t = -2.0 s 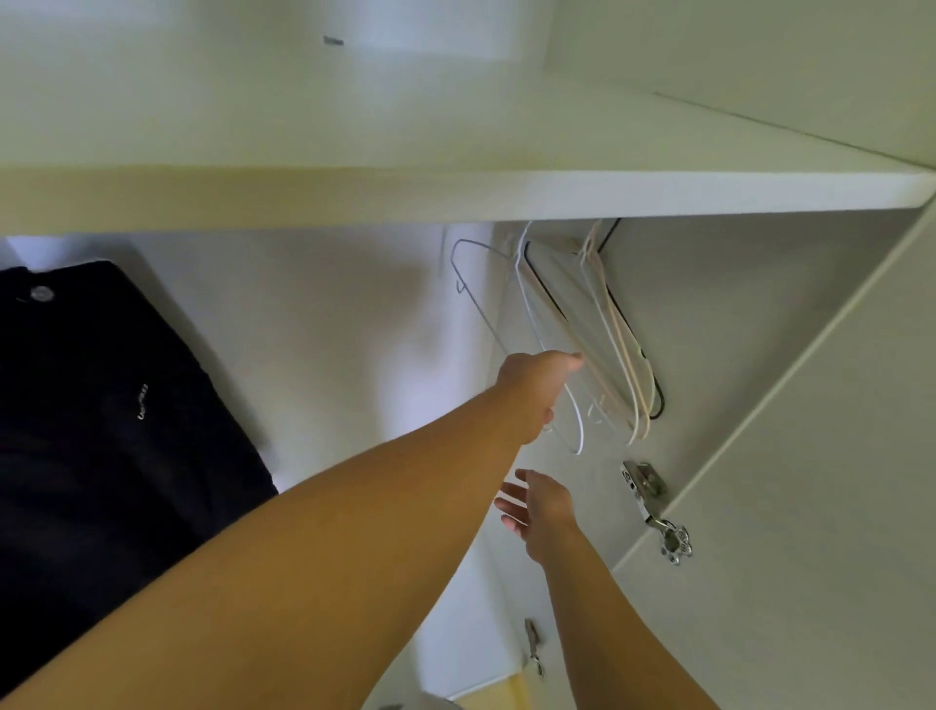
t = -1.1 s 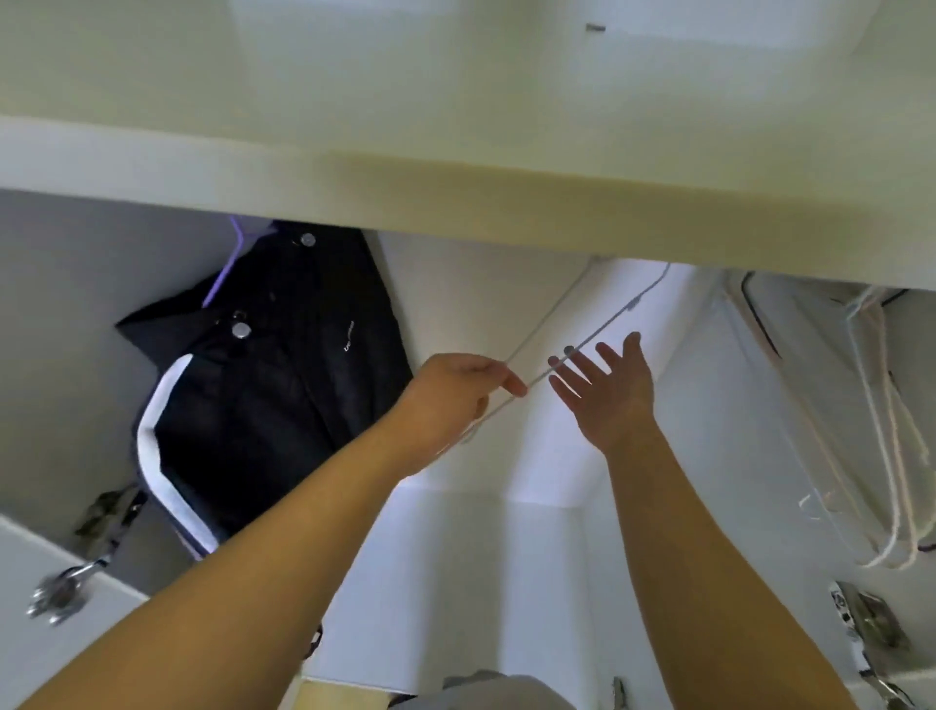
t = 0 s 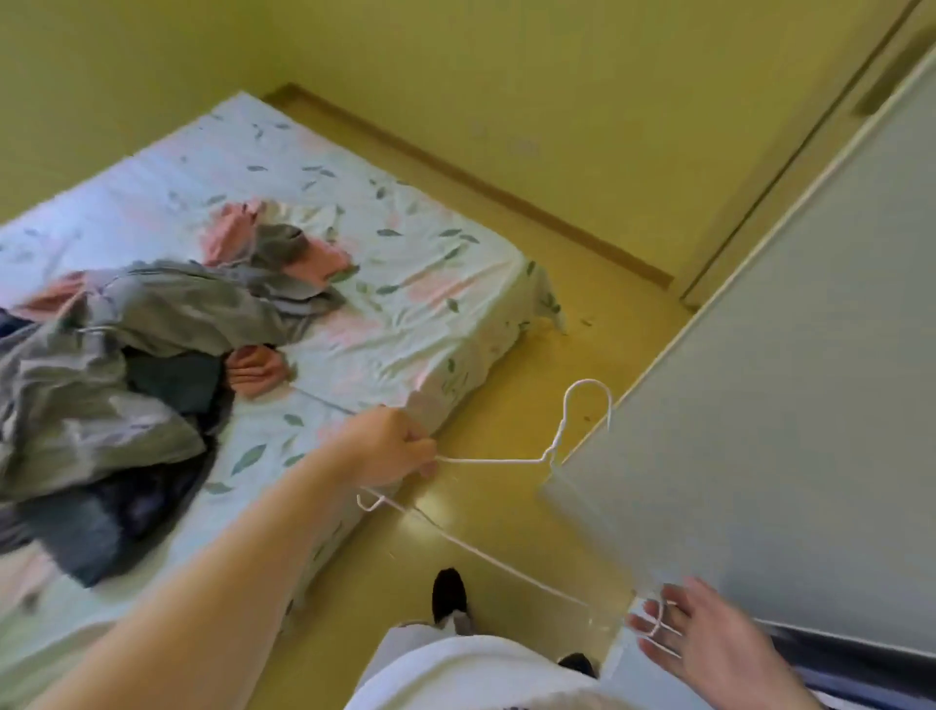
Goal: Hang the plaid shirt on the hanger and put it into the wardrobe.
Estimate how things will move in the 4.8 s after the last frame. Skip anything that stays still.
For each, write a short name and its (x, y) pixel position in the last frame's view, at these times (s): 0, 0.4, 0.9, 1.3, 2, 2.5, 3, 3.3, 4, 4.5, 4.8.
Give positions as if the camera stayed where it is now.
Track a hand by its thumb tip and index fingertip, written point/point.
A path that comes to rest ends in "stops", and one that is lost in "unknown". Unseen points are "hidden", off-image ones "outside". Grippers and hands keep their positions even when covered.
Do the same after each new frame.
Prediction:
white wire hanger: (512, 505) (348, 440) (256, 409) (215, 384) (210, 412) (166, 362) (181, 364) (169, 344) (202, 310) (105, 238) (90, 195)
gray plaid shirt: (124, 359) (124, 359) (124, 359) (124, 359) (118, 349) (48, 322) (56, 338) (34, 311) (136, 347) (214, 370) (225, 355)
left hand: (434, 447)/(427, 473) (263, 409)/(249, 447) (141, 419)/(147, 427) (130, 425)/(131, 426) (133, 424)/(134, 415) (109, 355)/(83, 388) (64, 413)/(54, 413) outside/(10, 321) (117, 367)/(149, 367) (188, 399)/(216, 429) (165, 382)/(182, 390)
right hand: (674, 578)/(653, 597) (399, 428)/(411, 443) (254, 365)/(265, 394) (219, 357)/(228, 385) (213, 384)/(223, 403) (175, 349)/(171, 344) (176, 355)/(171, 353) (172, 344)/(174, 340) (171, 356)/(176, 344) (123, 300)/(97, 270) (124, 260)/(85, 229)

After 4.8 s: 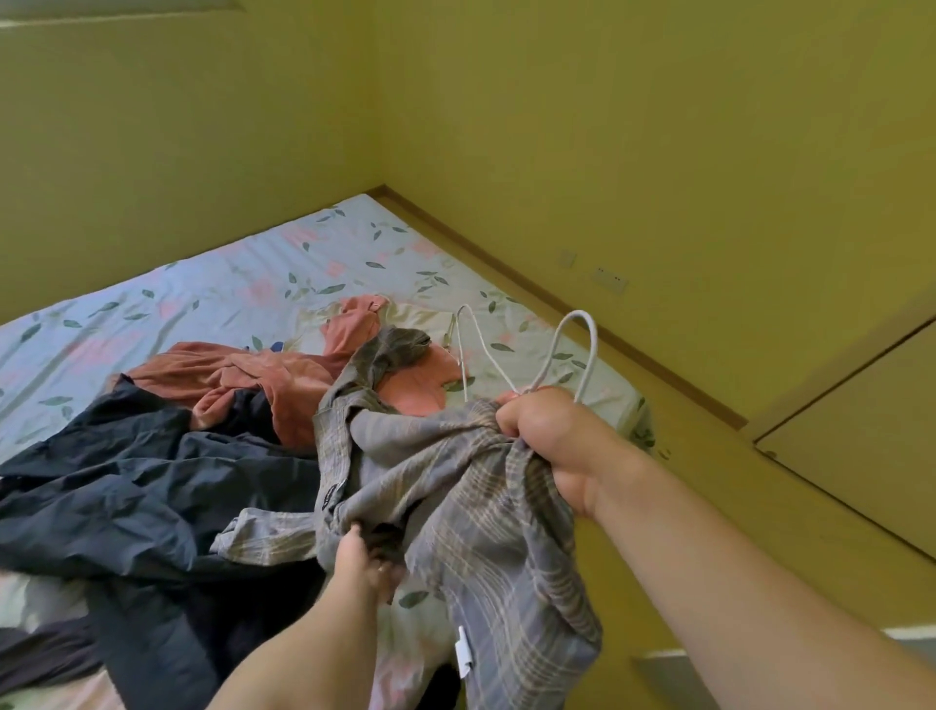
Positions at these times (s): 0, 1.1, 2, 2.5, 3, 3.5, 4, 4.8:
white wire hanger: (505, 384) (598, 365) (703, 365) (752, 383) (840, 388) (908, 458) (897, 520) (889, 547)
gray plaid shirt: (453, 505) (511, 489) (531, 433) (566, 456) (630, 525) (644, 528) (675, 514) (590, 479)
left hand: (362, 518)/(386, 532) (364, 499)/(375, 514) (691, 345)/(708, 303) (629, 307)/(697, 305) (679, 493)/(710, 445) (643, 426)/(633, 424) (755, 321)/(748, 335) (674, 293)/(637, 309)
right hand: (509, 447)/(515, 425) (606, 430)/(612, 402) (598, 402)/(627, 379) (667, 399)/(711, 391) (778, 407)/(841, 392) (849, 457)/(868, 421) (826, 476)/(836, 468) outside/(896, 527)

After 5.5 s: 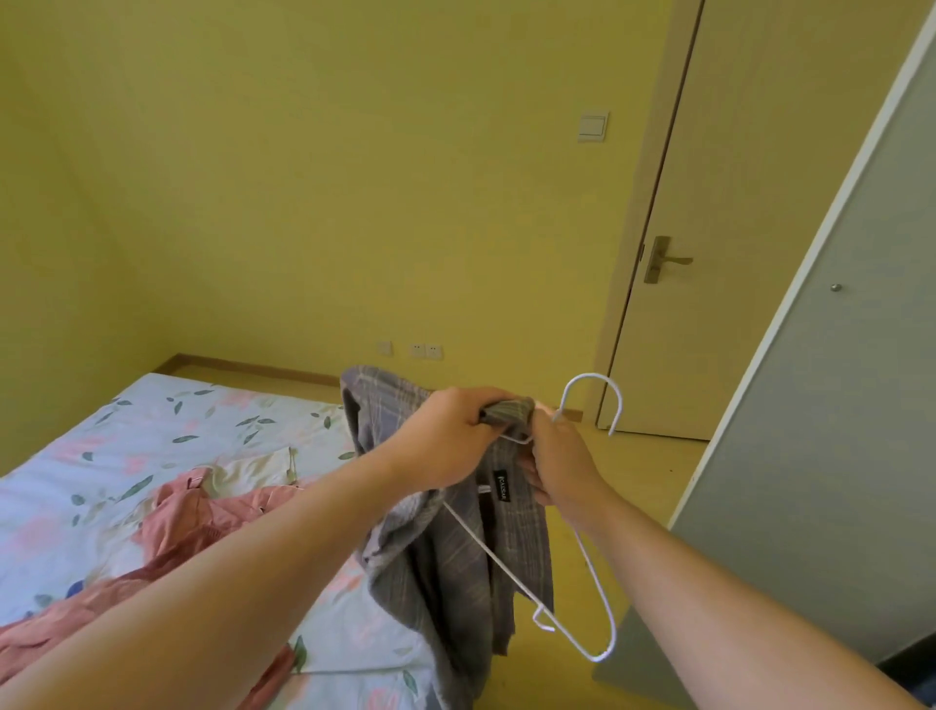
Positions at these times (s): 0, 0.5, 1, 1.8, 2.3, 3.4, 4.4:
white wire hanger: (515, 520) (508, 512) (506, 479) (471, 435) (503, 415) (579, 445) (541, 412)
gray plaid shirt: (439, 534) (448, 539) (452, 520) (474, 523) (532, 515) (591, 550) (547, 509)
left hand: (495, 418)/(526, 411) (532, 434)/(474, 433) (511, 395)/(479, 409) (470, 379)/(444, 390) (504, 362)/(488, 384) (610, 404)/(581, 416) (550, 377)/(525, 386)
right hand: (528, 414)/(512, 424) (532, 429)/(526, 438) (487, 548)/(505, 514) (561, 389)/(582, 404) (600, 393)/(582, 403) (686, 520)/(654, 474) (631, 457)/(623, 444)

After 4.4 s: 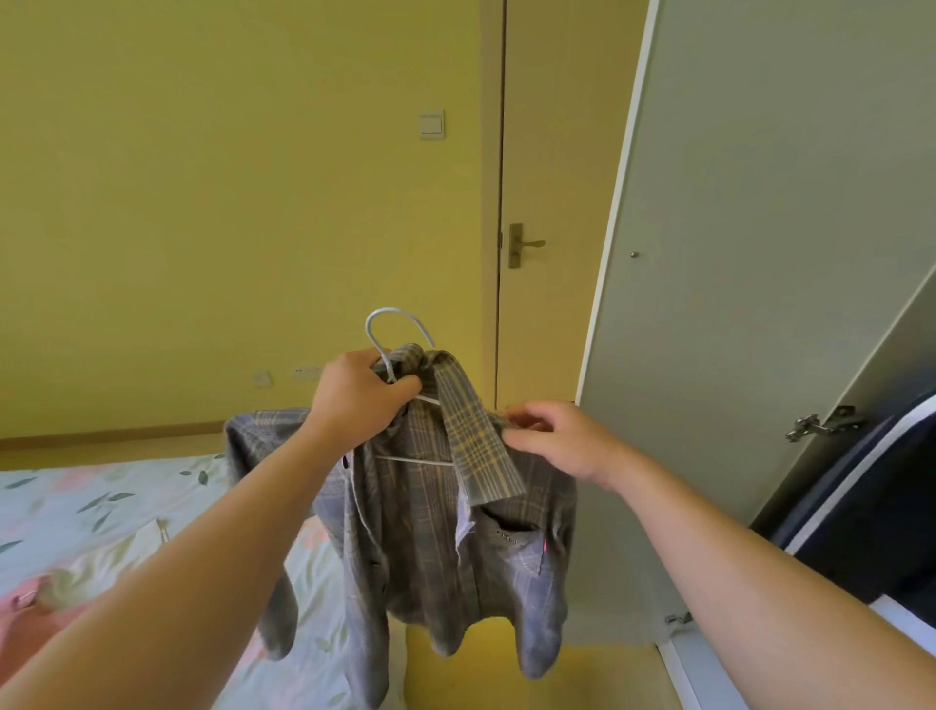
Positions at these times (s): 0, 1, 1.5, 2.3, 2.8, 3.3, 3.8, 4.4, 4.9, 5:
white wire hanger: (409, 417) (623, 329) (676, 365) (689, 368) (679, 374) (668, 375) (740, 392) outside outside outside
gray plaid shirt: (431, 512) (596, 489) (620, 487) (623, 504) (625, 496) (629, 505) (654, 512) (867, 618) outside outside
left hand: (412, 380)/(387, 395) (576, 432)/(570, 384) (520, 314)/(518, 338) (610, 353)/(585, 328) (639, 332)/(598, 335) (611, 328)/(608, 336) (691, 348)/(684, 353) outside outside outside
right hand: (500, 440)/(493, 430) (677, 345)/(675, 362) (751, 355)/(747, 371) (771, 354)/(769, 375) (803, 368)/(806, 385) (810, 382)/(837, 400) (840, 423)/(861, 402) outside outside outside

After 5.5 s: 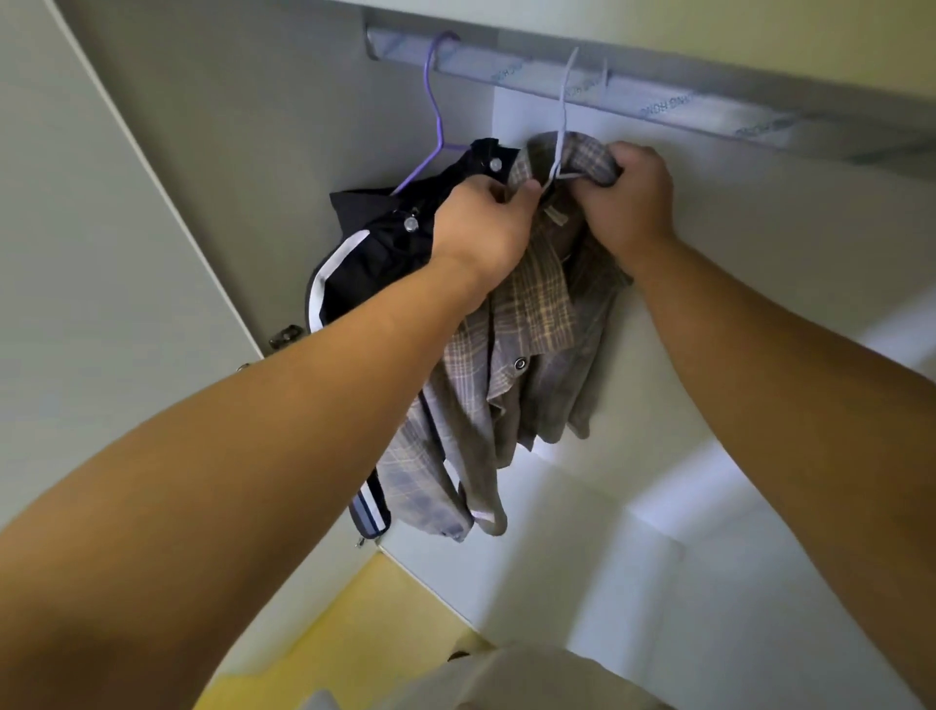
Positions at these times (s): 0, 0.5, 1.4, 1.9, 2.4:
white wire hanger: (557, 183) (536, 163) hidden hidden (539, 188)
left hand: (531, 178)/(510, 214) (519, 162)/(501, 195) unknown
right hand: (575, 174)/(589, 193) (550, 157)/(551, 161) unknown

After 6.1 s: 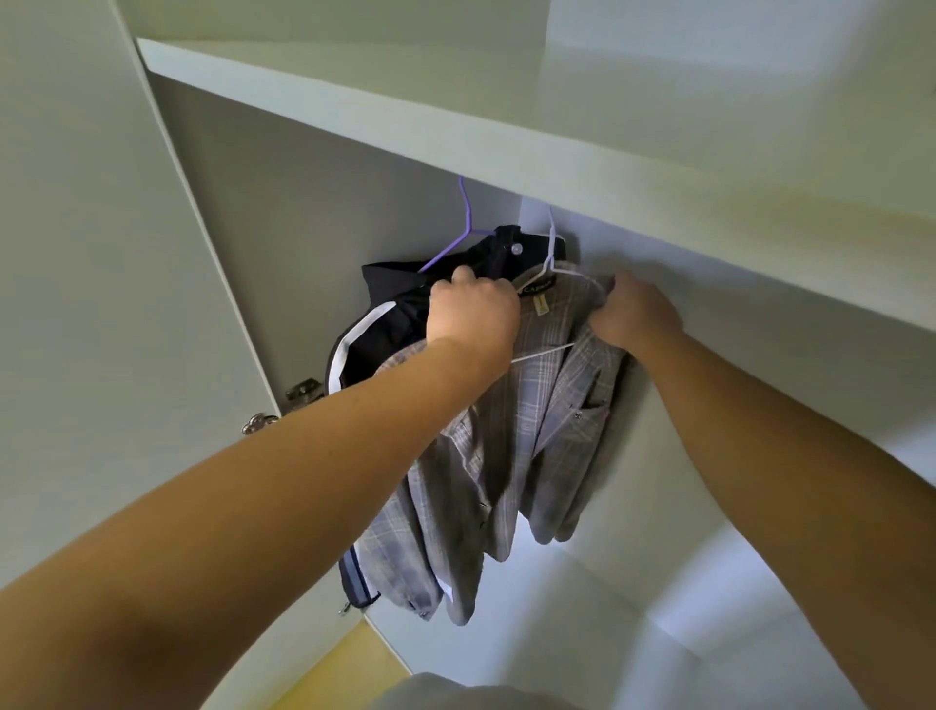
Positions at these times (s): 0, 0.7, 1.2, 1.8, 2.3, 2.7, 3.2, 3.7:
gray plaid shirt: (497, 432) (503, 413) (509, 410) (502, 414) (506, 423) (507, 420) stops
left hand: (477, 326)/(488, 294) (478, 498)/(464, 499) (483, 475)/(459, 469) (495, 443)/(485, 445) (514, 472)/(519, 463) (508, 483)/(504, 466) (486, 454)/(465, 456) (466, 405)/(455, 418)
right hand: (609, 306)/(612, 306) (549, 438)/(572, 441) (582, 401)/(583, 409) (557, 456)/(557, 467) (530, 474)/(533, 498) (525, 476)/(530, 499) (525, 472)/(539, 504) (526, 471)/(532, 500)

